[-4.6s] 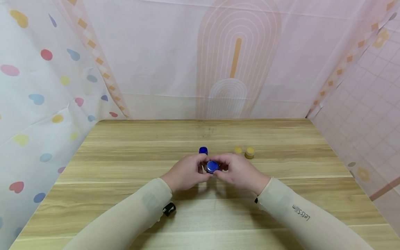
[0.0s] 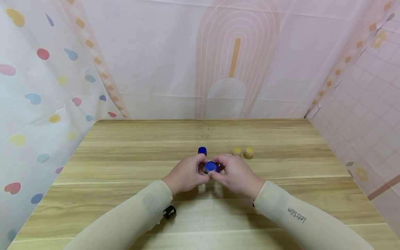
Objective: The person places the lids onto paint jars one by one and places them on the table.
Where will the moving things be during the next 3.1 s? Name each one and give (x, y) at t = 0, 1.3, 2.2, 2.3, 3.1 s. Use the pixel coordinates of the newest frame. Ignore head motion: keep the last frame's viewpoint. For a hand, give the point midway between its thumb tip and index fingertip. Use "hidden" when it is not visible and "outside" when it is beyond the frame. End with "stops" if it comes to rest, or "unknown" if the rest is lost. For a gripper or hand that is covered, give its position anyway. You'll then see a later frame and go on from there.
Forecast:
blue paint jar: (210, 169) (248, 162) (253, 164) stops
blue jar lid: (211, 166) (250, 157) (254, 160) stops
left hand: (200, 173) (183, 156) unknown
right hand: (199, 169) (238, 160) (242, 160) (242, 158) (212, 165)

